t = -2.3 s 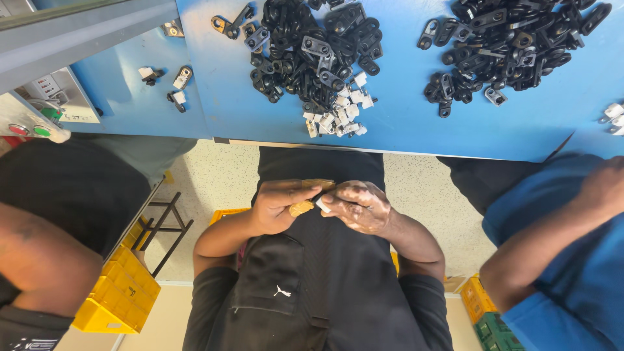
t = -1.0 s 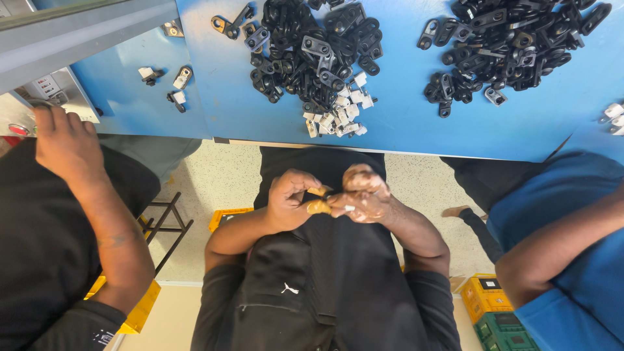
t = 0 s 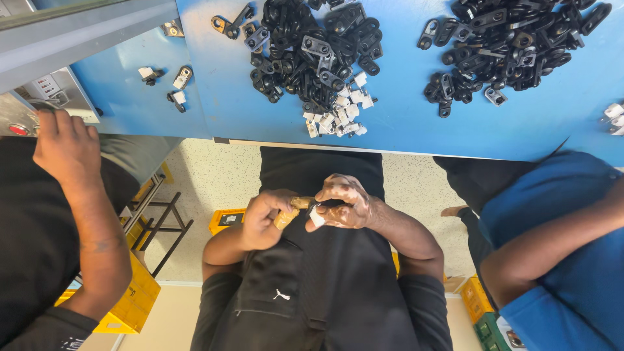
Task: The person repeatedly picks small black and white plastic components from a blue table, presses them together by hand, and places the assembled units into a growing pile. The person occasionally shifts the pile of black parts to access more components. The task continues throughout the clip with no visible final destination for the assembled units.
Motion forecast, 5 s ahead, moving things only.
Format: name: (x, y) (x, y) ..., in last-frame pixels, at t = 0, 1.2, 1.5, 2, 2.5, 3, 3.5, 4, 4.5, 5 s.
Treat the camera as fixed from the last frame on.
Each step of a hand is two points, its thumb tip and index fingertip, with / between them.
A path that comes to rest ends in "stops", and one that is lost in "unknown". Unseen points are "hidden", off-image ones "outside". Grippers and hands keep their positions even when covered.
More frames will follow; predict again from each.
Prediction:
black link with white clip: (315, 212) (190, 103) stops
black plastic link: hidden hidden (270, 88) (267, 95) (329, 175) (325, 192) (327, 199) (331, 209) stops
white plastic clip: (368, 101) (370, 101) (366, 155) (360, 193) (341, 178) (334, 186) (329, 202) (337, 210) stops
left hand: (297, 216)/(287, 207) (253, 116)/(251, 107) (272, 105)/(281, 97) (277, 104)/(284, 99) (324, 168)/(333, 160) (321, 189)/(329, 180) (322, 205)/(323, 189) (325, 215)/(335, 198) (332, 219)/(330, 190) (324, 222)/(315, 201)
right hand: (307, 228)/(322, 209) (374, 109)/(371, 102) (369, 165)/(371, 161) (360, 200)/(360, 184) (341, 177)/(349, 171) (330, 191)/(347, 198) (333, 197)/(341, 195) (334, 210)/(344, 202) (336, 218)/(343, 210) (339, 208)/(349, 211)

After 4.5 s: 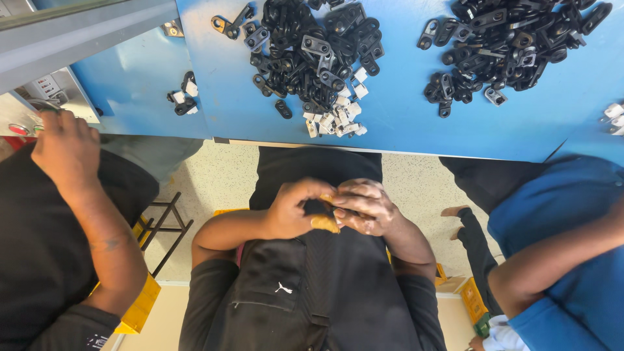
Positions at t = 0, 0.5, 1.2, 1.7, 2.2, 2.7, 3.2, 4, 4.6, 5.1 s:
black plastic link: (330, 207) (328, 205) (319, 200) (317, 194) (316, 198) (181, 79) (169, 70) stops
white plastic clip: (335, 212) (337, 213) (328, 208) (322, 205) (319, 209) (189, 84) (161, 66) stops
black plastic link: (284, 109) (284, 109) (284, 109) (284, 109) (284, 109) (284, 109) (276, 117) (305, 198) (315, 204) (314, 206)
white plastic clip: (361, 130) (361, 130) (361, 130) (361, 130) (361, 130) (361, 130) (361, 167) (315, 197) (321, 209) (324, 213)
left hand: (330, 220)/(328, 191) (322, 223)/(313, 202) (313, 216)/(298, 205) (312, 197)/(301, 190) (304, 206)/(298, 192) (199, 104)/(191, 97) (284, 122)/(275, 117) (309, 186)/(315, 186) (321, 209)/(317, 204) (319, 219)/(315, 185)
right hand: (334, 218)/(341, 211) (337, 208)/(347, 212) (326, 206)/(333, 206) (322, 195)/(337, 198) (314, 198)/(327, 198) (358, 141)/(372, 122) (372, 166)/(363, 157) (319, 197)/(329, 196) (324, 207)/(334, 200) (327, 211)/(329, 198)

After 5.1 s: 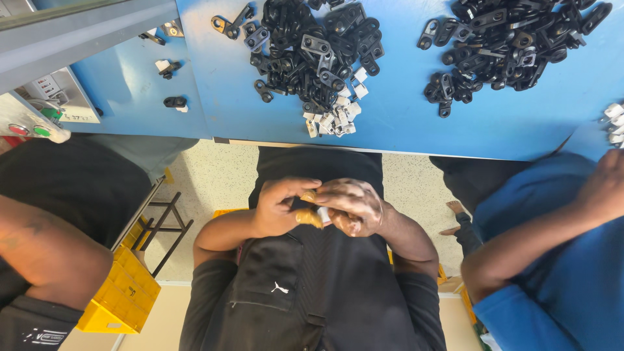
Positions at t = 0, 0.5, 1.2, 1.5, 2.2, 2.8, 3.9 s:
black plastic link: (314, 207) (318, 202) (292, 207) (275, 207) (301, 210) (301, 207) (284, 200)
white plastic clip: (324, 214) (329, 205) (295, 215) (283, 219) (319, 222) (312, 219) (290, 212)
left hand: (318, 220)/(315, 186) (314, 207)/(303, 202) (281, 216)/(271, 201) (268, 223)/(265, 196) (292, 219)/(284, 203) (305, 219)/(287, 199) (262, 207)/(263, 195)
right hand: (327, 212)/(329, 199) (319, 208)/(335, 197) (285, 220)/(296, 211) (283, 218)/(293, 213) (303, 213)/(316, 211) (309, 215)/(330, 215) (280, 213)/(306, 209)

